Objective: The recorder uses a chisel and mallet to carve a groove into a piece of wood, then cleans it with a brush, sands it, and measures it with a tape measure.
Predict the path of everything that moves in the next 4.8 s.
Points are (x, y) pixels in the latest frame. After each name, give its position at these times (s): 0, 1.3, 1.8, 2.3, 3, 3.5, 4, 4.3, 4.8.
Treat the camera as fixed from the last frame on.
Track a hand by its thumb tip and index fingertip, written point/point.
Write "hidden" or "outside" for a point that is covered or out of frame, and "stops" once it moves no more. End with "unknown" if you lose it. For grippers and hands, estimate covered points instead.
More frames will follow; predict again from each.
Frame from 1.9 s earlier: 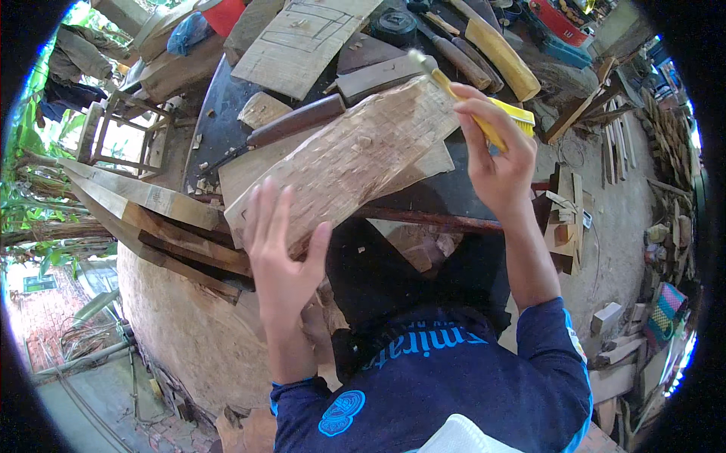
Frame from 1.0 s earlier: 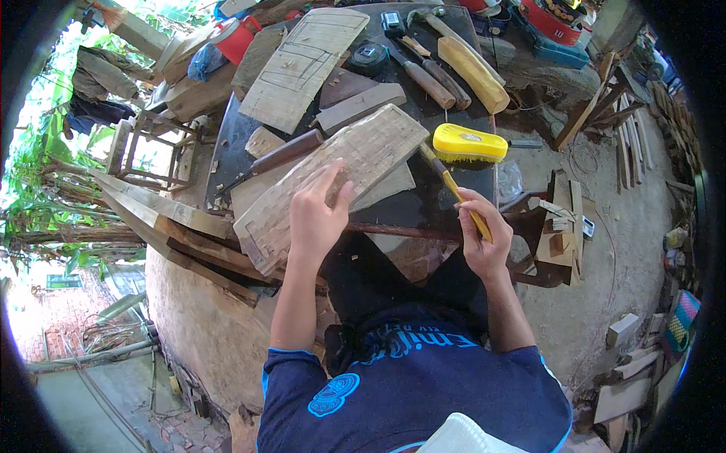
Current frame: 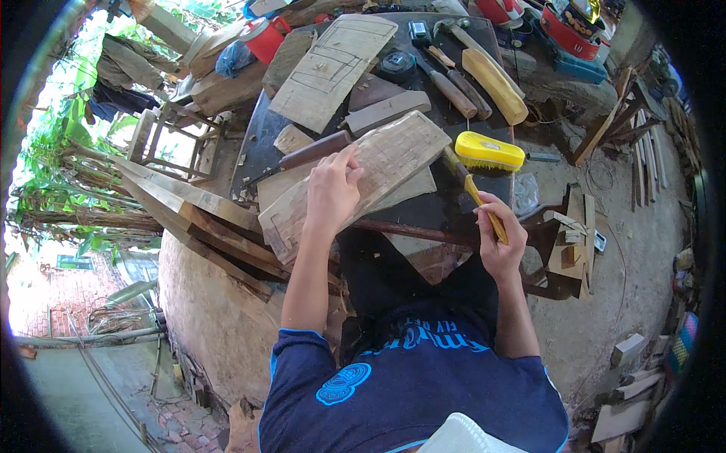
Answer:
long chiseled wooden block: (363, 176) (363, 176) (363, 176) (363, 176) (363, 176) (351, 205) (358, 199) stops
yellow-handled paintbrush: (472, 190) (481, 182) (464, 172) (405, 178) (463, 130) (452, 138) (401, 172) (391, 192) (389, 180)
left hand: (361, 171)/(356, 149) (365, 180)/(358, 178) (246, 239)/(236, 227) (346, 208)/(330, 189) (306, 234)/(287, 214) (286, 237)/(264, 226) stops
right hand: (482, 213)/(485, 205) (482, 208)/(486, 199) (481, 175)/(485, 161) (409, 169)/(408, 152) (439, 121)/(450, 95) (432, 134)/(431, 119) (382, 187)/(375, 171) (383, 202)/(375, 191) (375, 177)/(380, 154)

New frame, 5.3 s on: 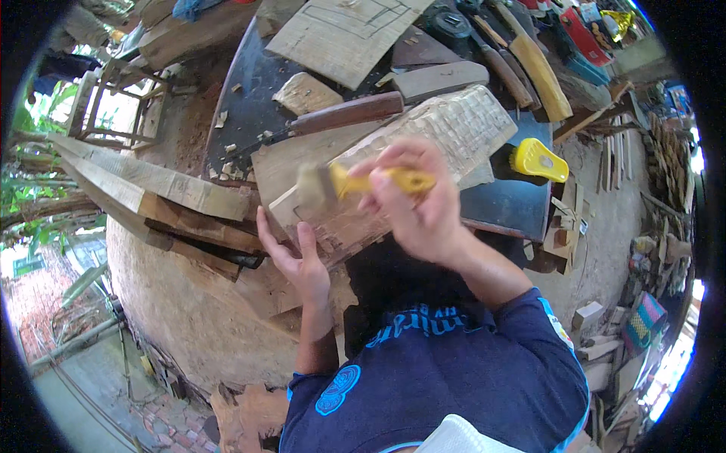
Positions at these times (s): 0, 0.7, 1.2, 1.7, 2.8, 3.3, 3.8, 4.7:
long chiseled wooden block: (388, 159) (370, 151) (365, 154) (385, 151) (385, 151) (385, 160) (380, 157) (390, 150)
yellow-handled paintbrush: (363, 182) (533, 99) (496, 87) stops
yellow scrub brush: (539, 161) (539, 161) (537, 164) (525, 172) (554, 178) (554, 178) (554, 178) (517, 76)
folded purple-brown sandpaper: (422, 50) (422, 50) (422, 50) (422, 49) (521, 145) (480, 115) (482, 126) (572, 47)
left hand: (302, 220)/(262, 206) (280, 203)/(260, 196) (280, 206)/(250, 198) (396, 54)/(367, 54) (460, 206)/(449, 176) (299, 183)/(269, 169) (296, 184)/(275, 167) (290, 184)/(271, 167)
right hand: (378, 179)/(381, 151) (535, 146)/(539, 127) (538, 161)/(546, 140) (517, 188)/(537, 162) (494, 166)/(495, 143) (505, 141)/(499, 107) (502, 143)/(493, 102) (567, 70)/(572, 50)

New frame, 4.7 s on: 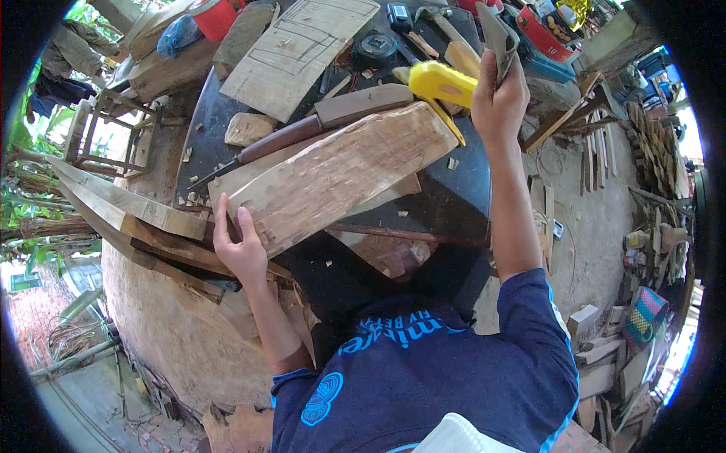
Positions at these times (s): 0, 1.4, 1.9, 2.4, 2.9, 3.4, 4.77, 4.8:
yellow scrub brush: (442, 84) (427, 39) stops
folded purple-brown sandpaper: (497, 40) (455, 146) (442, 139) (403, 187) (412, 142) (379, 214) (334, 213) (337, 199)
left hand: (240, 208)/(226, 194) (408, 215)/(401, 207) (386, 267)/(374, 259) (342, 249)/(337, 238) (245, 266)/(245, 274) (309, 248)/(234, 210) (321, 248)/(235, 208) (321, 247)/(235, 208)
right hand: (492, 65)/(496, 43) (462, 158)/(460, 134) (451, 159)/(451, 123) (429, 195)/(413, 171) (430, 168)/(416, 133) (404, 219)/(376, 202) (360, 214)/(320, 183) (362, 205)/(324, 169)

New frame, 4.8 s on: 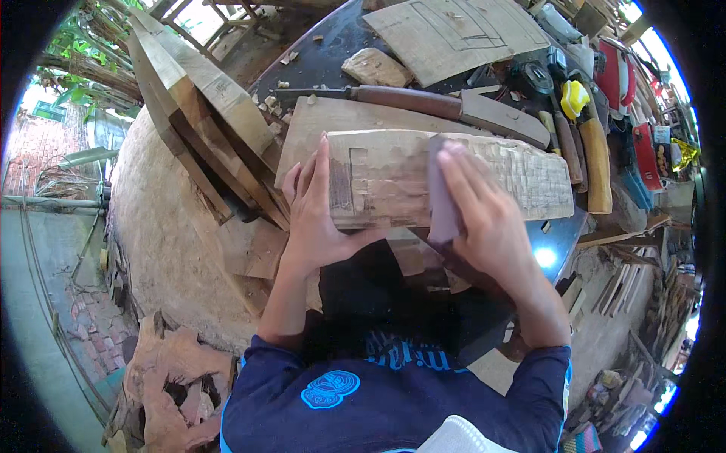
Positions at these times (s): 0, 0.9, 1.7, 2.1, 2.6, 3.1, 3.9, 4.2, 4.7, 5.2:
long chiseled wooden block: (437, 179) (449, 178) (467, 177) (475, 179) (477, 178) (464, 173) (462, 180) (450, 181) (444, 177) (452, 179)
folded purple-brown sandpaper: (444, 195) (597, 187) (623, 295) (602, 264) (605, 209) (463, 206) (442, 214) (458, 210) (510, 173) (475, 183)
left hand: (386, 233)/(321, 138) (373, 230)/(312, 139) (373, 229)/(321, 140) (373, 225)/(320, 133) (377, 221)/(332, 137) (373, 227)/(319, 138) (382, 227)/(324, 136) (386, 223)/(323, 134) stops
right hand: (458, 215)/(447, 157) (573, 153)/(576, 110) (627, 309)/(630, 296) (597, 284)/(598, 276) (648, 211)/(643, 196) (469, 207)/(475, 164) (458, 218)/(460, 179) (484, 223)/(481, 179) (514, 195)/(514, 161) (490, 210)/(495, 178)

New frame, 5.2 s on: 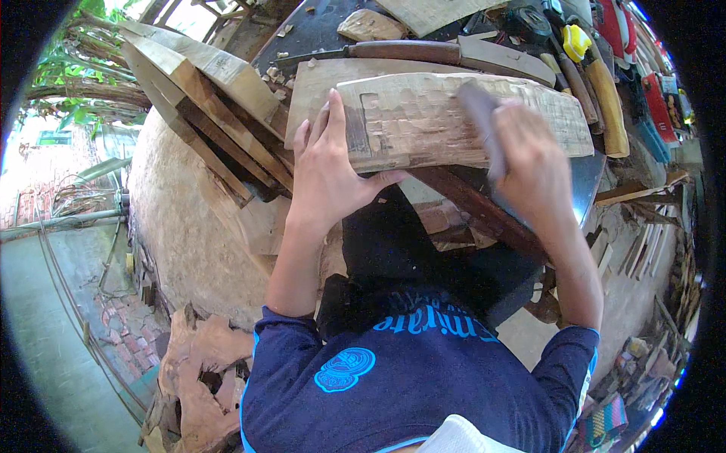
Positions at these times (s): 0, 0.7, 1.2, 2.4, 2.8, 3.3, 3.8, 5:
long chiseled wooden block: (459, 120) (458, 117) (465, 117) (480, 115) (490, 113) stops
folded purple-brown sandpaper: (484, 125) (447, 134) (438, 139) (378, 88) (381, 94) (409, 123) (421, 123) (434, 130)
left hand: (402, 176)/(330, 90) (404, 176)/(334, 92) (395, 197)/(333, 98) (397, 100)/(371, 58) (392, 115)/(379, 65) (417, 156)/(422, 98) (394, 101)/(383, 36) (449, 159)/(446, 102)
right hand: (504, 152)/(504, 118) (478, 147)/(451, 107) (456, 184)/(453, 98) (501, 160)/(537, 126) (503, 161)/(541, 127) (499, 162)/(531, 126) stops

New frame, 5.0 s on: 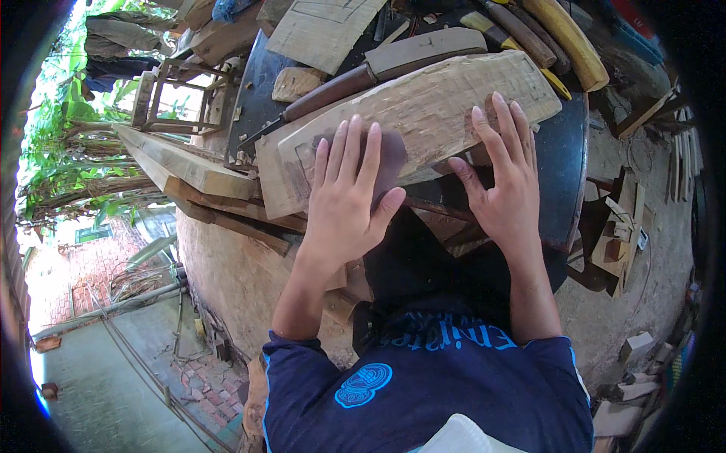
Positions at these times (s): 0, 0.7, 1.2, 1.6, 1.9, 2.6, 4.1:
long chiseled wooden block: (422, 119) (421, 119) (422, 122) (430, 127) (424, 124) (404, 130) (436, 139)
folded purple-brown sandpaper: (380, 159) (359, 138) (374, 147) (401, 108) (365, 124) (289, 138) (377, 201)
left hand: (399, 184)/(376, 129) (387, 161)/(343, 108) (399, 174)/(362, 116) (433, 124)/(395, 79) (391, 133)/(348, 97) (319, 132)/(283, 114) (355, 233)/(335, 211)
right hand: (457, 159)/(476, 113) (460, 158)/(474, 113) (464, 156)/(476, 116) (475, 152)/(476, 115) (476, 150)/(474, 115) (481, 143)/(473, 113) (386, 262)/(372, 223)

